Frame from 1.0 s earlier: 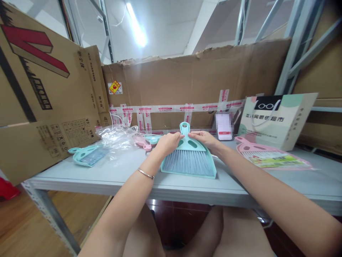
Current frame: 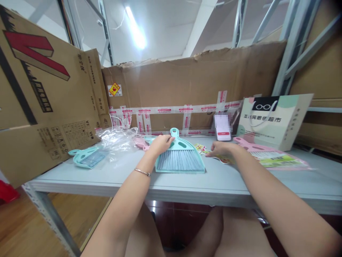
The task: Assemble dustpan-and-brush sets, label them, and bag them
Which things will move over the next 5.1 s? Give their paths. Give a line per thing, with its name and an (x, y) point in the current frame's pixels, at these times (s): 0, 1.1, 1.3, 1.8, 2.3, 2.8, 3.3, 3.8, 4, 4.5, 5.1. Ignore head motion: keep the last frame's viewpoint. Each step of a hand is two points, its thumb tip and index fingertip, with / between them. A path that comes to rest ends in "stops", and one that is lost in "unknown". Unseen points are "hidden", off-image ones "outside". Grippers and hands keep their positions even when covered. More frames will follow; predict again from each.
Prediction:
mint green dustpan: (180, 155) (181, 151) (175, 145) (178, 139) (180, 136) (180, 133) (184, 133) stops
mint green hand brush: (178, 151) (180, 147) (174, 140) (175, 132) (177, 130) (175, 127) (179, 129) stops
colorful paper label: (220, 157) (205, 130) (183, 147) (182, 139) (185, 139) (183, 133) (189, 132) stops
clear plastic bag: hidden hidden hidden hidden hidden hidden hidden hidden hidden (115, 141) (120, 130)
left hand: (174, 138)/(171, 144) (174, 136)/(173, 140) (169, 131)/(170, 138) (168, 125)/(171, 133) (182, 138)/(172, 131) (180, 133)/(171, 127) (147, 131)/(143, 130) (124, 130)/(115, 125) (121, 134)/(107, 130) (114, 141)/(105, 135) (118, 132)/(119, 132)
right hand: (205, 155)/(213, 150) (198, 136)/(198, 134) (183, 143)/(184, 141) (182, 137)/(187, 138) (185, 136)/(190, 138) (187, 131)/(184, 132) (189, 135)/(190, 132) stops

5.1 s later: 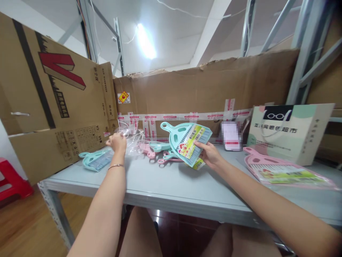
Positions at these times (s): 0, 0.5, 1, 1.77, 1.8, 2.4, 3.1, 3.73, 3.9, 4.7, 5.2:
mint green dustpan: (188, 141) (183, 151) (186, 140) (186, 145) (186, 146) (188, 139) (188, 144) (186, 145) (187, 146) (185, 145) (187, 141)
mint green hand brush: (183, 137) (178, 148) (181, 137) (181, 142) (180, 143) (184, 135) (186, 139) (185, 140) (185, 141) (185, 141) (186, 137)
colorful paper label: (191, 141) (185, 149) (192, 140) (188, 145) (188, 145) (192, 140) (191, 148) (188, 149) (188, 148) (186, 145) (187, 140)
clear plastic bag: (127, 136) (167, 131) (163, 116) (179, 129) (178, 130) (181, 133) (185, 136) (185, 138) (185, 140) stops
left hand: (125, 137)/(126, 138) (168, 138)/(169, 141) (159, 130)/(160, 130) (173, 141)/(176, 141) (174, 141)/(177, 142) unknown
right hand: (194, 143)/(195, 140) (188, 149)/(186, 147) (195, 142)/(193, 138) (191, 145)/(191, 142) (191, 145)/(191, 143) (194, 142)/(195, 139) (197, 142)/(200, 142) (197, 144)/(198, 143) (198, 142)/(200, 145) (196, 145)/(195, 144) (199, 146)/(198, 145)

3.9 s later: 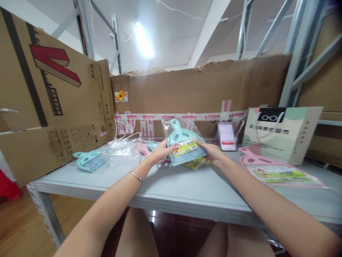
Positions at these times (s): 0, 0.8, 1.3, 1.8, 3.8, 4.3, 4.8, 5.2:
mint green dustpan: (184, 146) (182, 145) (184, 141) (182, 136) (190, 132) (228, 150) (258, 164) (259, 165)
mint green hand brush: (182, 141) (182, 141) (183, 137) (181, 132) (189, 127) (225, 146) (253, 160) (253, 160)
colorful paper label: (185, 148) (183, 145) (184, 140) (182, 139) (191, 137) (232, 154) (265, 167) (263, 167)
clear plastic bag: (183, 140) (182, 143) (184, 142) (182, 137) (190, 132) (229, 152) (259, 167) (260, 166)
left hand: (178, 148)/(175, 144) (174, 146)/(170, 144) (173, 145)/(168, 144) (177, 152)/(174, 135) (173, 141)/(170, 135) (161, 136)/(162, 134) (157, 141)/(160, 138) (157, 146)/(162, 147)
right hand: (195, 142)/(197, 145) (193, 146)/(192, 144) (196, 146)/(195, 145) (195, 144)/(195, 143) (209, 134)/(206, 136) unknown

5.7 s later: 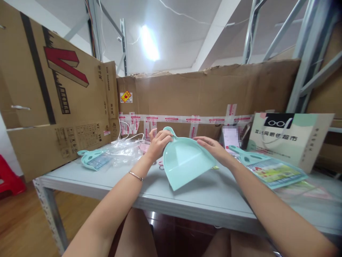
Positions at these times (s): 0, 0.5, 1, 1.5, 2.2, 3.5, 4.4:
mint green dustpan: (185, 160) (180, 152) (164, 132) (159, 130) (186, 158) (189, 166) (188, 172)
mint green hand brush: (179, 156) (179, 156) (178, 155) (190, 142) (185, 153) (188, 160) (187, 165)
left hand: (170, 140)/(172, 143) (174, 144)/(174, 143) (153, 130)/(154, 131) (146, 130)/(148, 130) (182, 149)/(181, 144) (184, 148)/(184, 149) (184, 148)/(183, 155)
right hand: (197, 141)/(193, 141) (192, 142)/(191, 144) (182, 162)/(181, 164) (205, 137)/(202, 139) (194, 143)/(196, 148) (188, 145)/(186, 147) (185, 151)/(187, 158)

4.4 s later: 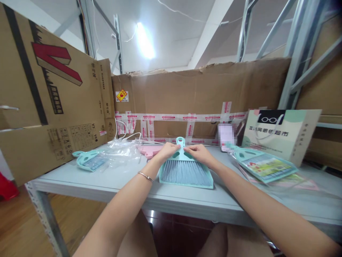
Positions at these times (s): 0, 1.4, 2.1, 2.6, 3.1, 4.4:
mint green dustpan: (185, 170) (177, 150) (177, 151) (178, 151) (178, 151) (181, 154)
mint green hand brush: (184, 163) (176, 147) (177, 147) stops
colorful paper label: hidden (204, 157) (203, 153) (204, 145) (204, 146) (183, 157)
left hand: (181, 146)/(181, 153) (172, 138)/(172, 139) (172, 139)/(173, 139) (172, 139)/(172, 141) (171, 139)/(172, 141) (179, 153)/(175, 141)
right hand: (182, 149)/(184, 156) (201, 160)/(208, 160) (203, 143)/(204, 149) (207, 135)/(207, 135) (210, 141)/(214, 136) (188, 152)/(192, 148)

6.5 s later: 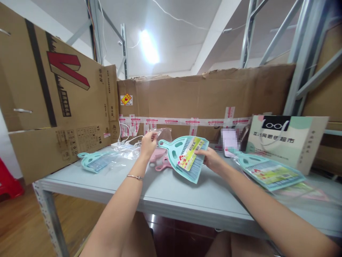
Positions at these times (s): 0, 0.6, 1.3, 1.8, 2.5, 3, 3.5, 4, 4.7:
mint green dustpan: (186, 156) (186, 156) (183, 160) (187, 146) (189, 147) (186, 148) (184, 144) (187, 145) (187, 143)
mint green hand brush: (181, 152) (180, 144) (175, 145) (184, 141) (187, 142) (185, 143) (183, 142) (185, 142) (186, 140)
colorful paper label: (191, 154) (188, 152) (187, 153) (189, 146) (189, 149) (188, 147) (188, 144) (189, 141) (189, 140)
clear plastic bag: (159, 141) (170, 138) (173, 143) (181, 135) (185, 139) (184, 142) (184, 144) (187, 145) (187, 143)
left hand: (157, 137)/(160, 136) (184, 147)/(188, 145) (188, 153)/(194, 151) (173, 138)/(171, 138) (183, 151)/(182, 146) (179, 148)/(176, 148) (180, 150)/(178, 144) (184, 151)/(178, 142) (179, 148)/(173, 141)
right hand: (194, 153)/(192, 148) (189, 152)/(189, 147) (187, 153)/(187, 151) (194, 148)/(195, 142) (199, 146)/(200, 146) (197, 150)/(196, 147) (197, 150)/(195, 148) (197, 151)/(200, 150) (196, 151)/(198, 146)

